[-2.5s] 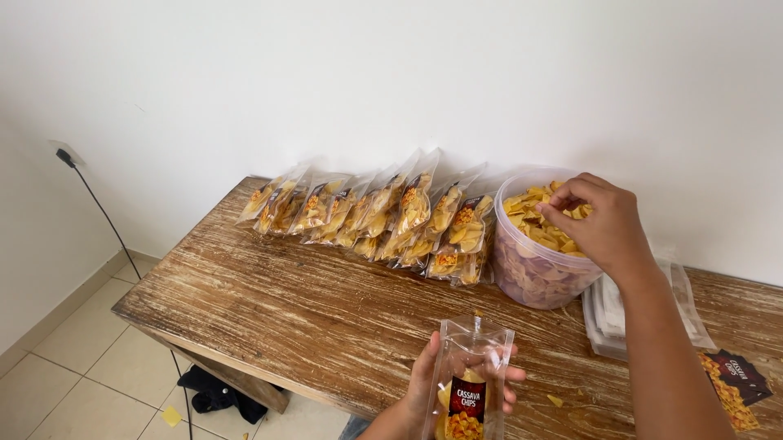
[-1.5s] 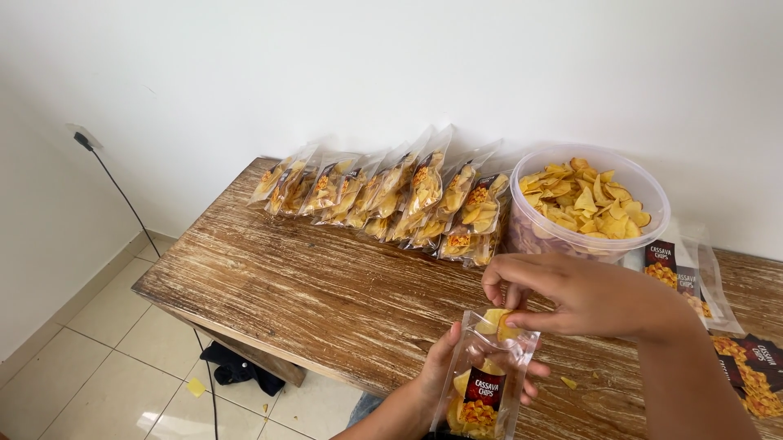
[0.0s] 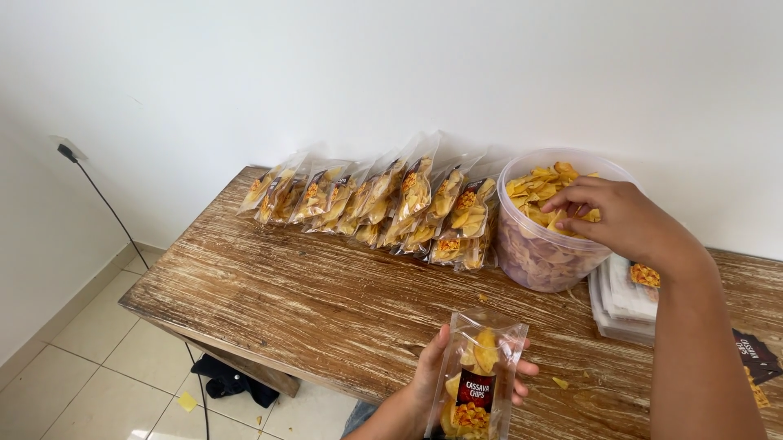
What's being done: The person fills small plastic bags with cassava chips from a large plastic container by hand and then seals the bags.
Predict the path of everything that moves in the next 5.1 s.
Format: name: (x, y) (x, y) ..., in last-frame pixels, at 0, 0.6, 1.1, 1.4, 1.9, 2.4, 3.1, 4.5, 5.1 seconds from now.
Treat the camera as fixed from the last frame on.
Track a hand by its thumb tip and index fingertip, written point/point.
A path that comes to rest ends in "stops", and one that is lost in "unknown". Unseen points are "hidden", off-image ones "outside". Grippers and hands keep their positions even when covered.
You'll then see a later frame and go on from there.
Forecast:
open clear cassava chips bag: (477, 381) (535, 386) (531, 303) (549, 307) (589, 328) (430, 314) (485, 321) (444, 305) (418, 309)
large plastic tub of chips: (559, 220) (559, 220) (563, 205) (573, 208) (611, 219) (606, 233) stops
filled cassava chips bag: (257, 191) (257, 191) (257, 191) (257, 191) (257, 191) (257, 191) (257, 191) (217, 173) (179, 149)
filled cassava chips bag: (276, 194) (276, 194) (276, 194) (276, 194) (276, 194) (276, 194) (276, 194) (231, 192) (194, 166)
filled cassava chips bag: (472, 205) (472, 205) (472, 205) (472, 205) (472, 205) (472, 205) (480, 201) (447, 193) (421, 177)
stack of filled cassava chips bags: (384, 199) (384, 199) (384, 199) (384, 199) (384, 199) (384, 199) (389, 199) (365, 197) (329, 169)
left hand: (445, 325)/(527, 344) (511, 320)/(607, 367) (520, 247)/(592, 290) (542, 251)/(612, 303) (591, 266)/(632, 292) (396, 265)/(487, 294) (460, 268)/(521, 290) (414, 250)/(460, 261) (391, 277)/(430, 278)
right hand: (564, 222)/(546, 214) (581, 217)/(577, 207) (626, 191)/(626, 171) (640, 188)/(630, 169) (679, 178)/(682, 160) (494, 211)/(515, 190) (463, 198)/(509, 183) (434, 192)/(473, 177) (366, 152)/(381, 106)

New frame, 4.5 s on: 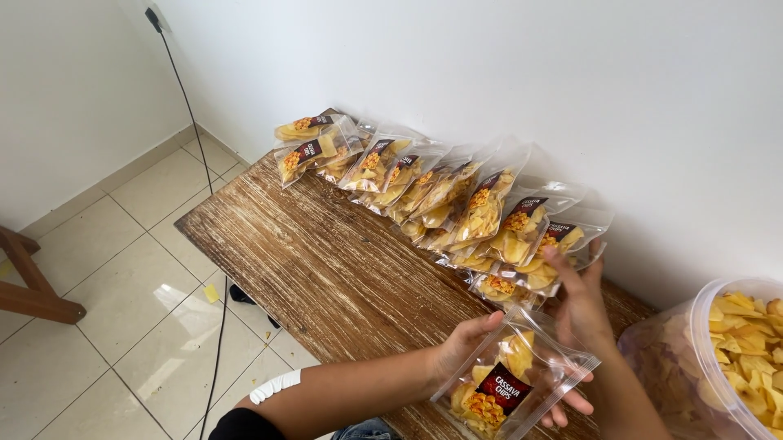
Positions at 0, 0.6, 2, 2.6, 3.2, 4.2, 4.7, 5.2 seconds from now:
open clear cassava chips bag: (508, 381) (477, 375) (457, 355) (484, 398) (462, 375) outside outside outside
filled cassava chips bag: (303, 127) (277, 116) (277, 227) (290, 209) stops
filled cassava chips bag: (312, 154) (287, 142) (304, 260) (323, 236) stops
filled cassava chips bag: (559, 249) (543, 230) (543, 230) (543, 230) (535, 231) (553, 322) stops
filled cassava chips bag: hidden (522, 305) (498, 348) stops
left hand: (499, 310)/(541, 330) (459, 323)/(502, 344) (422, 330)/(486, 336) (458, 339)/(552, 401) (438, 316)/(528, 362) (675, 421)/outside outside outside
right hand: (548, 251)/(594, 235) (504, 203)/(549, 150) (322, 257)/(259, 208) (576, 244)/(632, 233) (488, 236)/(549, 237) (763, 352)/(763, 310) outside outside

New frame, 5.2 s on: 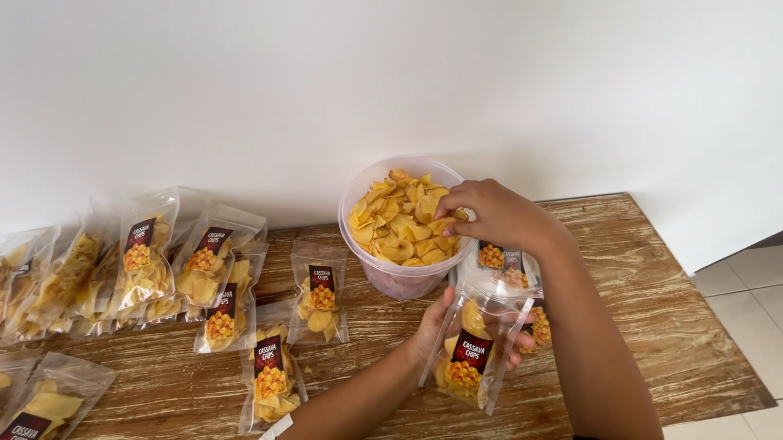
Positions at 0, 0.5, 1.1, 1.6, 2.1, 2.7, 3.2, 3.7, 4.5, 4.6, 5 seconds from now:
open clear cassava chips bag: (475, 342) (469, 336) (466, 335) (465, 333) (487, 328) (499, 330) (501, 330) (496, 333) stops
large plastic tub of chips: (407, 227) (407, 227) (407, 227) (409, 226) (457, 226) (481, 218) stops
yellow cassava chip: (448, 224) (459, 214) (475, 279) hidden hidden hidden hidden hidden hidden hidden hidden
yellow cassava chip: hidden hidden hidden hidden hidden (518, 215) (531, 208) (517, 274) (508, 278) stops
left hand: (451, 289)/(533, 321) (448, 289)/(524, 313) (438, 290)/(521, 309) (438, 283)/(519, 306) (462, 275)/(547, 303) (467, 275)/(558, 305) (475, 278)/(563, 310) (471, 281)/(555, 313) (470, 283)/(551, 312) stops
right hand: (443, 231)/(440, 228) (458, 222)/(455, 207) (481, 279)/(466, 266) (455, 218)/(451, 225) (497, 194)/(506, 219) (509, 231)/(513, 215) (519, 219)/(516, 214) (519, 278)/(498, 274) (494, 223)/(487, 205) (493, 224)/(488, 214) (502, 213)/(497, 210)

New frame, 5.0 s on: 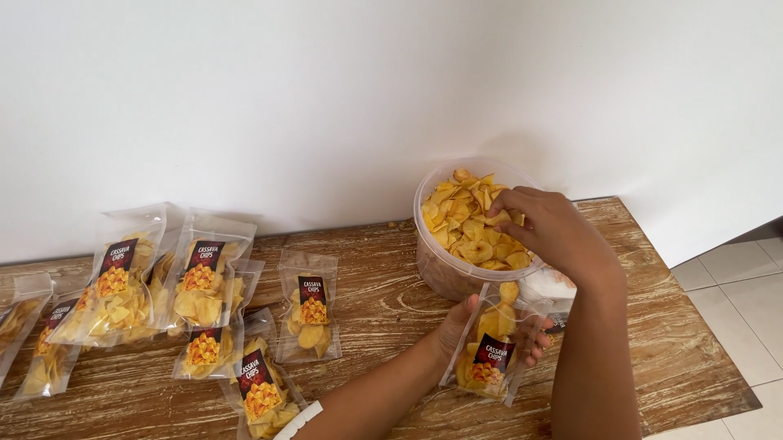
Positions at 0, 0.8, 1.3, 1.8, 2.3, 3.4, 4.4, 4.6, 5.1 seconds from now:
open clear cassava chips bag: (495, 345) (493, 346) (492, 348) (490, 352) (482, 348) (483, 355) stops
yellow cassava chip: (500, 219) (526, 269) (513, 294) (510, 315) (509, 311) hidden hidden hidden hidden
left hand: (472, 297)/(550, 327) (473, 304)/(545, 329) (471, 304)/(543, 329) (471, 308)/(543, 334) (462, 302)/(530, 328) (466, 303)/(543, 333) stops
right hand: (503, 226)/(498, 222) (532, 270)/(524, 263) (518, 290)/(493, 287) (511, 305)/(503, 306) (522, 304)/(510, 308) (520, 287)/(506, 282) (503, 244)/(496, 232) (510, 255)/(489, 235) (521, 239)/(500, 226)

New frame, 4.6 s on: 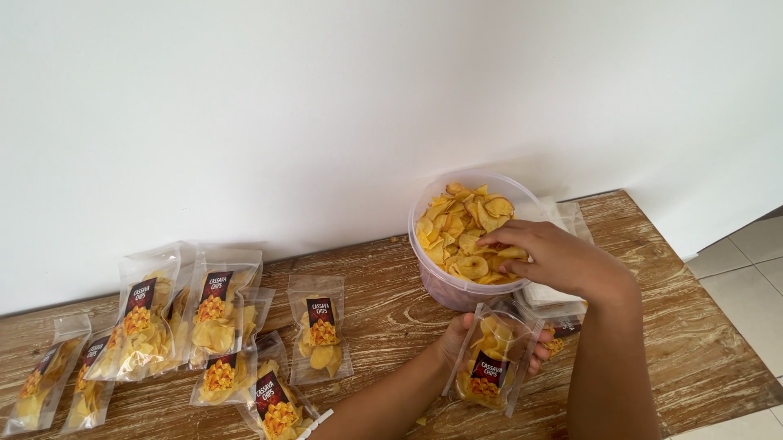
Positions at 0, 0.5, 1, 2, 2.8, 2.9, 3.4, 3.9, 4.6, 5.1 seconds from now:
yellow cassava chip: (509, 252) (508, 244) (523, 253) (509, 304) (513, 295) (520, 293) (507, 315) (510, 313) (505, 339) (515, 336)
left hand: (469, 317)/(549, 340) (465, 315)/(543, 340) (465, 315)/(543, 340) (465, 315)/(540, 343) (464, 318)/(541, 340) (464, 318)/(541, 340) (464, 319)/(532, 336) (466, 319)/(541, 326) (470, 319)/(541, 337) (478, 316)/(554, 336)
right hand: (502, 264)/(482, 245) (512, 248)/(490, 236) (538, 269)/(501, 240) (523, 314)/(508, 305) (525, 307)/(505, 300) (529, 308)/(513, 294) (513, 320)/(495, 319) (511, 321)/(498, 310) (509, 326)/(502, 332) (524, 323)/(516, 332)

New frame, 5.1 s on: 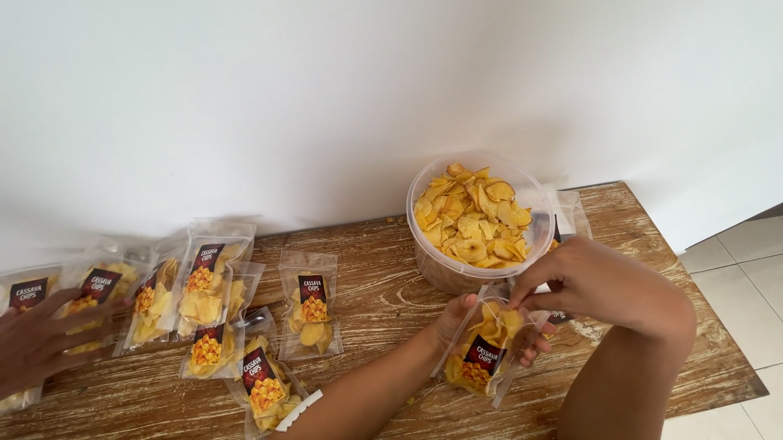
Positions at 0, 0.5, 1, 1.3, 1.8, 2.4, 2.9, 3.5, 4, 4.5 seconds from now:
yellow cassava chip: (511, 321) (513, 327) (524, 319) (519, 311) (527, 321) hidden hidden hidden hidden hidden
left hand: (474, 299)/(549, 323) (488, 299)/(557, 333) (496, 314)/(571, 327) (496, 310)/(571, 326) (497, 313)/(569, 327) (488, 304)/(558, 313) (486, 303)/(556, 314) (482, 306)/(551, 314) (480, 304)/(549, 312) (474, 303)/(542, 310)
right hand: (521, 309)/(513, 317) (522, 309)/(510, 320) (540, 301)/(528, 312) (533, 302)/(533, 310) (533, 309)/(515, 305) (533, 293)/(509, 286) (527, 299)/(504, 275) (507, 288)/(497, 290) (504, 295)/(522, 316) (516, 293)/(506, 301)

